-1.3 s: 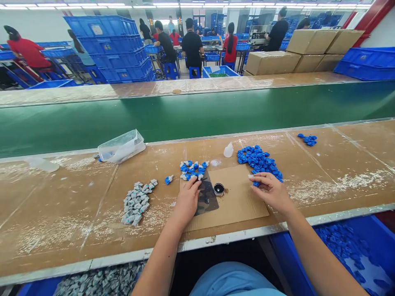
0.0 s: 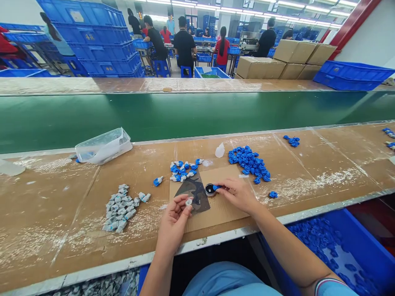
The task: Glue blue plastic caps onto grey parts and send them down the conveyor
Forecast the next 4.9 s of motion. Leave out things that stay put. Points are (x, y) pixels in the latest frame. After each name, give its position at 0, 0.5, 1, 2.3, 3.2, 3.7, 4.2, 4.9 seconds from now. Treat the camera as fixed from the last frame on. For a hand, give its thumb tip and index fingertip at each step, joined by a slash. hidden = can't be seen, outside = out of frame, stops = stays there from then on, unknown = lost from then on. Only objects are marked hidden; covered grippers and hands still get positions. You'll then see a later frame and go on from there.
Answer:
blue plastic cap: (216, 187) (216, 187) (209, 206) hidden hidden hidden hidden hidden
small grey part: (189, 201) (199, 205) (203, 208) hidden hidden hidden hidden hidden
blue plastic cap: (273, 195) (273, 195) (273, 195) (275, 193) (227, 192) (217, 187) (217, 188) (209, 208)
small grey part: hidden hidden hidden hidden (190, 202) (199, 205) (200, 204) (205, 210)
left hand: (193, 205)/(190, 198) (203, 208)/(200, 200) (208, 211)/(204, 200) (168, 188)/(166, 180) (191, 202)/(190, 197) (198, 202)/(196, 201) (202, 206)/(199, 201) (209, 212)/(203, 204)
right hand: (217, 188)/(212, 187) (218, 188)/(211, 186) (210, 208)/(204, 206) (268, 189)/(268, 188) (225, 195)/(219, 189) (218, 188)/(210, 185) (217, 189)/(209, 186) (209, 209)/(205, 208)

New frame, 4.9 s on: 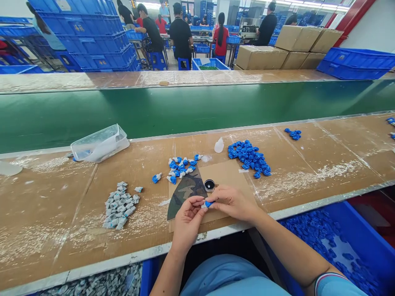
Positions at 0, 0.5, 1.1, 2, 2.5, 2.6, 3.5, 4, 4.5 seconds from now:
blue plastic cap: (208, 204) (209, 202) (197, 194) (178, 184) stops
small grey part: (204, 206) (204, 205) (192, 195) (177, 182) (177, 182) (177, 182) (177, 182) (177, 182) hidden
blue plastic cap: hidden hidden (258, 175) (230, 185) (215, 184) (215, 183) (208, 200) (207, 201) (179, 183)
small grey part: hidden hidden hidden (172, 191) (195, 198) (197, 198) (204, 203) (203, 204) (175, 187)
left hand: (208, 208)/(203, 199) (207, 205)/(200, 199) (178, 180)/(174, 175) (173, 192)/(172, 186) (199, 200)/(196, 193) (201, 201)/(197, 195) (207, 205)/(202, 196) (206, 205)/(199, 199) (180, 185)/(174, 183)
right hand: (208, 204)/(204, 204) (208, 206)/(205, 201) (255, 176)/(253, 174) (227, 186)/(225, 182) (218, 184)/(211, 183) (218, 184)/(210, 183) (209, 201)/(203, 200) (207, 204)/(203, 201) (245, 169)/(242, 166)

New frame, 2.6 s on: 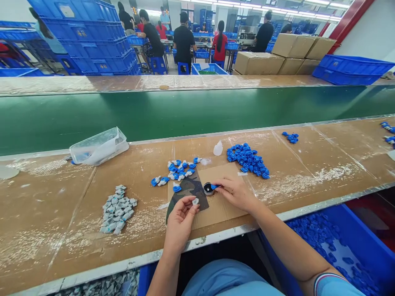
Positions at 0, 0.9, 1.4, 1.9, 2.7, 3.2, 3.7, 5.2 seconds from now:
blue plastic cap: (214, 187) (207, 203) (206, 205) (178, 187) hidden hidden hidden hidden
small grey part: (196, 201) (203, 206) (202, 208) (174, 190) hidden hidden hidden hidden
blue plastic cap: hidden hidden hidden hidden (241, 171) (228, 179) (214, 186) (192, 194)
small grey part: hidden hidden hidden hidden (135, 201) (198, 201) (202, 202) (188, 198)
left hand: (200, 204)/(196, 198) (206, 208)/(201, 199) (205, 208)/(198, 203) (179, 189)/(173, 186) (135, 199)/(139, 200) (199, 203)/(196, 197) (204, 205)/(202, 199) (193, 198)/(186, 193)
right hand: (217, 187)/(209, 186) (208, 204)/(202, 203) (205, 208)/(202, 204) (244, 172)/(241, 169) (242, 174)/(238, 169) (229, 182)/(224, 176) (216, 187)/(208, 186) (227, 188)/(222, 185)

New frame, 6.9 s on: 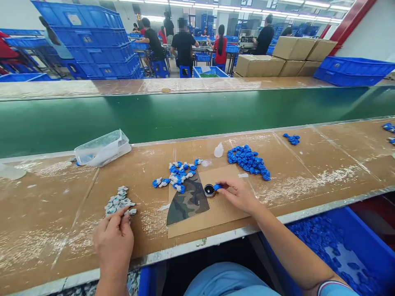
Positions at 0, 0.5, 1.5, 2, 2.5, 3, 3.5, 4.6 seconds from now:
blue plastic cap: (217, 187) (215, 188) (207, 207) (207, 211) (208, 213) (208, 215) (209, 215) hidden
small grey part: (128, 213) (140, 212) (200, 209) (202, 214) (203, 215) (203, 218) (204, 217) hidden
left hand: (125, 214)/(129, 210) (138, 210)/(138, 208) (202, 212)/(199, 206) (204, 215)/(199, 209) (205, 217)/(200, 211) (206, 219)/(203, 211) (205, 219)/(205, 215) unknown
right hand: (219, 188)/(213, 186) (217, 189)/(211, 187) (207, 209)/(203, 207) (207, 214)/(205, 212) (207, 217)/(206, 215) (210, 219)/(206, 215) (214, 219)/(209, 217) (222, 211)/(214, 210)

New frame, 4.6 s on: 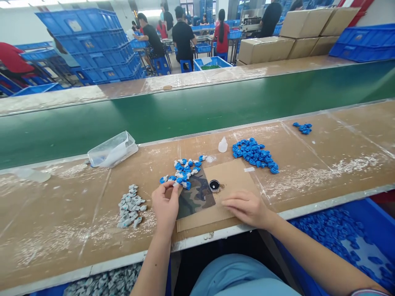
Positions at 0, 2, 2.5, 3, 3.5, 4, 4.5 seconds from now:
pile of blue plastic caps: (255, 155) (255, 155) (255, 155) (255, 156) (254, 165) (251, 164) (251, 166)

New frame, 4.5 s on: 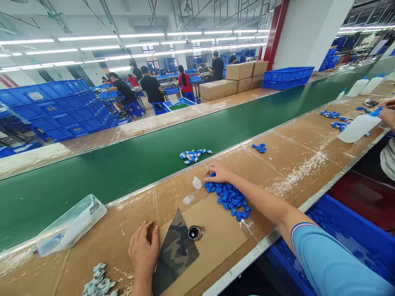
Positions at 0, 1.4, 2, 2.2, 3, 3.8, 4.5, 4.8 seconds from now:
blue plastic cap: hidden (249, 216) (208, 232) (200, 229) (196, 230) (193, 259) (194, 253) (156, 228)
small grey part: hidden hidden (118, 286) (157, 265) (183, 256) (190, 263) (189, 260) (154, 233)
left hand: (154, 226)/(152, 223) (133, 266)/(136, 256) (123, 283)/(123, 280) (154, 268)/(154, 260) (186, 258)/(184, 252) (193, 262)/(190, 252) (190, 258)/(184, 250) (158, 230)/(153, 229)
right hand: (205, 181)/(206, 176) (247, 217)/(246, 212) (208, 235)/(205, 227) (203, 231)/(197, 227) (200, 229)/(192, 229) (196, 259)/(191, 258) (206, 252)/(200, 246) (234, 212)/(236, 213)

